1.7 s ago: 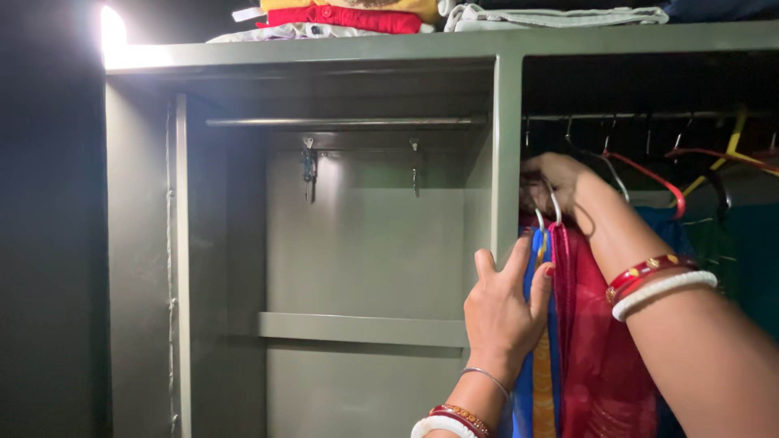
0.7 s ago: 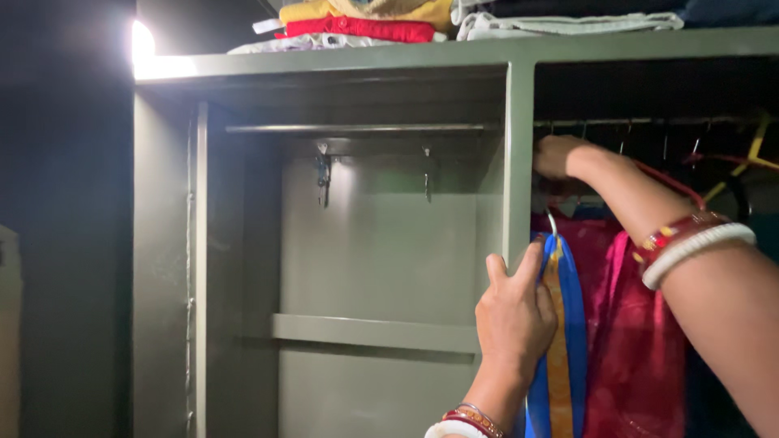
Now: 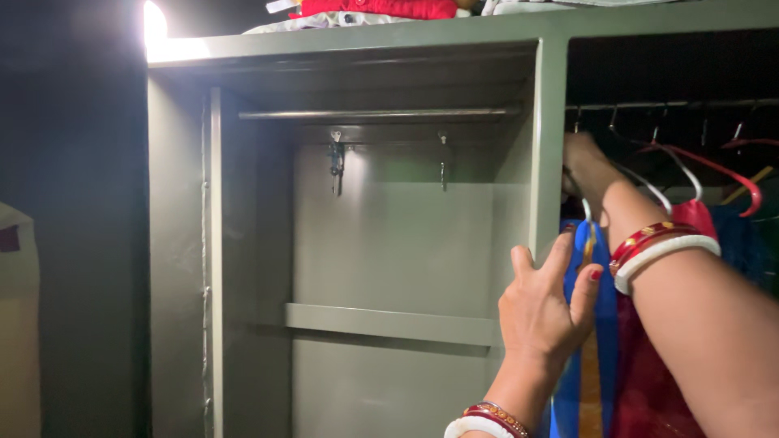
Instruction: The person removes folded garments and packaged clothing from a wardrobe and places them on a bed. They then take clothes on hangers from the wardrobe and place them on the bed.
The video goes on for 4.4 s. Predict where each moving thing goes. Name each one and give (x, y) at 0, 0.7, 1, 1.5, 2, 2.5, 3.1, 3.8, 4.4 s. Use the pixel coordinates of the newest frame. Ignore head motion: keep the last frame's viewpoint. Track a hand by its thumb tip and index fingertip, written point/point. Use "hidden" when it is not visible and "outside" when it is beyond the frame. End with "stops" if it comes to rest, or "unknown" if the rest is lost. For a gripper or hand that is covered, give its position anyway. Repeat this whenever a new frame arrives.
blue and orange saree on a wire hanger: (584, 347) (603, 350) (629, 381) outside outside hidden hidden hidden hidden
left hand: (599, 268)/(570, 231) (596, 270)/(568, 225) (588, 272)/(565, 229) (772, 293)/(686, 222) unknown
right hand: (556, 136)/(546, 150) (573, 139)/(563, 140) (601, 135)/(587, 137) (651, 80)/(627, 94) (723, 57)/(690, 74) outside/(718, 198) unknown

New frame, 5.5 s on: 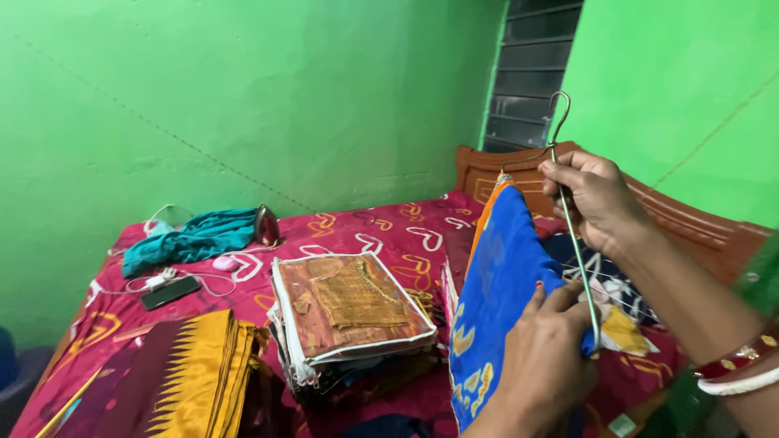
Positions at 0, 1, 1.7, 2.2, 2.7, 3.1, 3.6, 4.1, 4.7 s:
blue and orange saree on a wire hanger: (499, 298) (397, 241) (346, 291) (364, 283) (341, 304) (329, 300) (329, 345) (227, 379) (164, 375)
left hand: (588, 355)/(598, 315) (421, 279)/(425, 250) (344, 305)/(343, 282) (364, 295)/(358, 270) (330, 312)/(329, 289) (327, 291)/(294, 262) (294, 323)/(287, 284) (187, 367)/(176, 316) outside/(70, 423)
right hand: (546, 165)/(549, 172) (400, 164)/(402, 168) (313, 212)/(315, 216) (328, 204)/(328, 209) (301, 231)/(299, 232) (288, 206)/(284, 207) (253, 211)/(246, 209) (127, 235)/(121, 232) (30, 365)/(30, 366)

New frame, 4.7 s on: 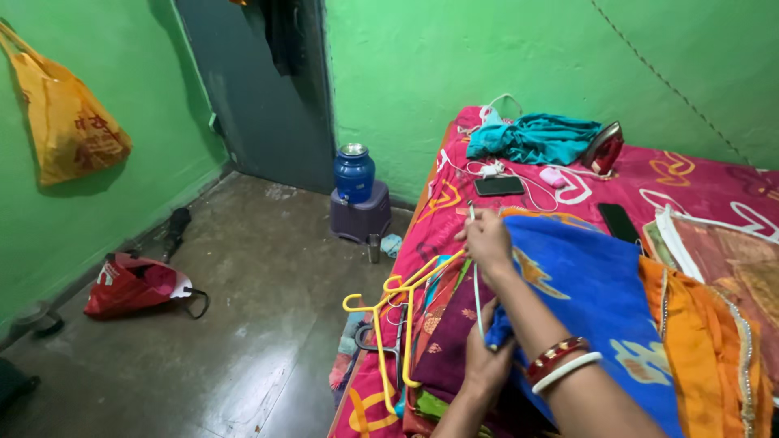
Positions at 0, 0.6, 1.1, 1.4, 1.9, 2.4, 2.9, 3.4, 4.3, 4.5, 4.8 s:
blue and orange saree on a wire hanger: (590, 298) (579, 306) (567, 315) (572, 315) (591, 330) (590, 332) (587, 330) (586, 337) (570, 337) (573, 330) (573, 330)
left hand: (520, 332)/(505, 294) (484, 322)/(483, 308) (488, 334)/(447, 316) (489, 325)/(468, 329) (472, 316)/(435, 332) (500, 316)/(486, 279) (601, 389)/(579, 332) (542, 324)/(518, 281) (575, 336)/(553, 289) (601, 362)/(575, 316) (611, 361)/(582, 314)
right hand: (469, 220)/(465, 219) (438, 231)/(438, 230) (575, 284)/(624, 267) (603, 272)/(627, 271) (661, 322)/(711, 314) (579, 298)/(614, 280) (615, 319)/(650, 316) (638, 346)/(694, 358) (637, 334)/(663, 340) (650, 346)/(677, 348) (639, 354)/(677, 344)

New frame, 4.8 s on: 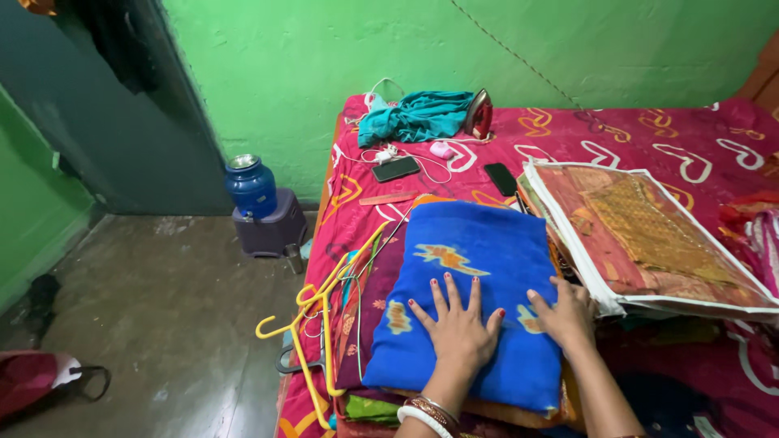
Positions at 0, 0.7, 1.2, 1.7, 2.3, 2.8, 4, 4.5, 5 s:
left hand: (502, 313)/(474, 277) (776, 397)/(718, 328) outside unknown
right hand: (530, 296)/(556, 277) (715, 352)/(729, 326) outside unknown

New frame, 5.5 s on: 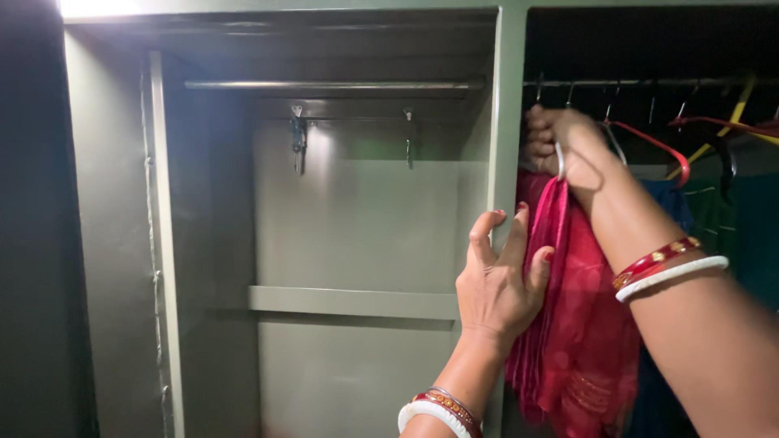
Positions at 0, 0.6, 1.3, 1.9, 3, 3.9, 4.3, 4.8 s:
pink patterned saree on a wire hanger: (538, 298) (564, 324) outside outside hidden hidden hidden hidden
left hand: (549, 250)/(522, 210) (547, 253)/(522, 207) (634, 319)/(572, 239) unknown
right hand: (535, 109)/(539, 116) (559, 122)/(545, 128) (620, 172)/(589, 168) (633, 166)/(645, 231) unknown

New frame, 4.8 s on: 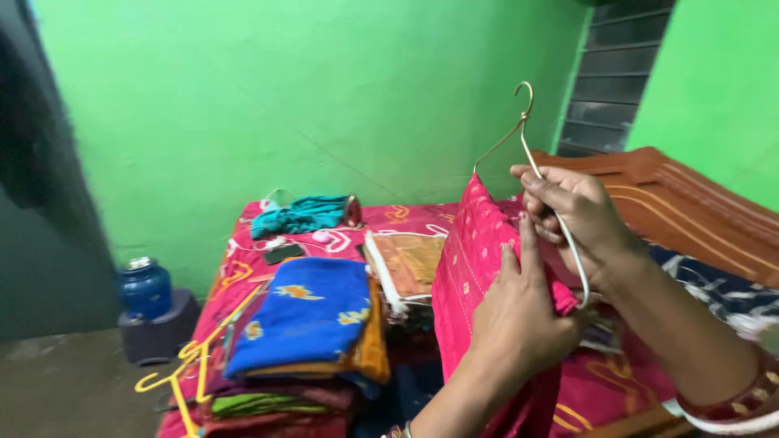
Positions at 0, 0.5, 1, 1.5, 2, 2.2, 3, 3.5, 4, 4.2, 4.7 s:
pink patterned saree on a wire hanger: (481, 292) (381, 271) (347, 287) (335, 295) (348, 311) (346, 307) (328, 311) (331, 311) (341, 317) stops
left hand: (587, 314)/(514, 216) (419, 266)/(394, 223) (329, 271)/(310, 234) (274, 319)/(271, 301) (283, 332)/(276, 309) (285, 332)/(281, 304) (274, 334)/(274, 324) (271, 325)/(267, 326) (238, 332)/(200, 326) (294, 317)/(278, 295) (336, 335)/(323, 313)
right hand: (530, 178)/(514, 174) (391, 192)/(390, 189) (306, 220)/(307, 217) (240, 277)/(248, 272) (281, 288)/(309, 265) (298, 293)/(325, 269) (278, 292)/(294, 281) (318, 291)/(343, 279) (321, 293)/(347, 281) (320, 293)/(346, 281) (341, 298)/(367, 289)

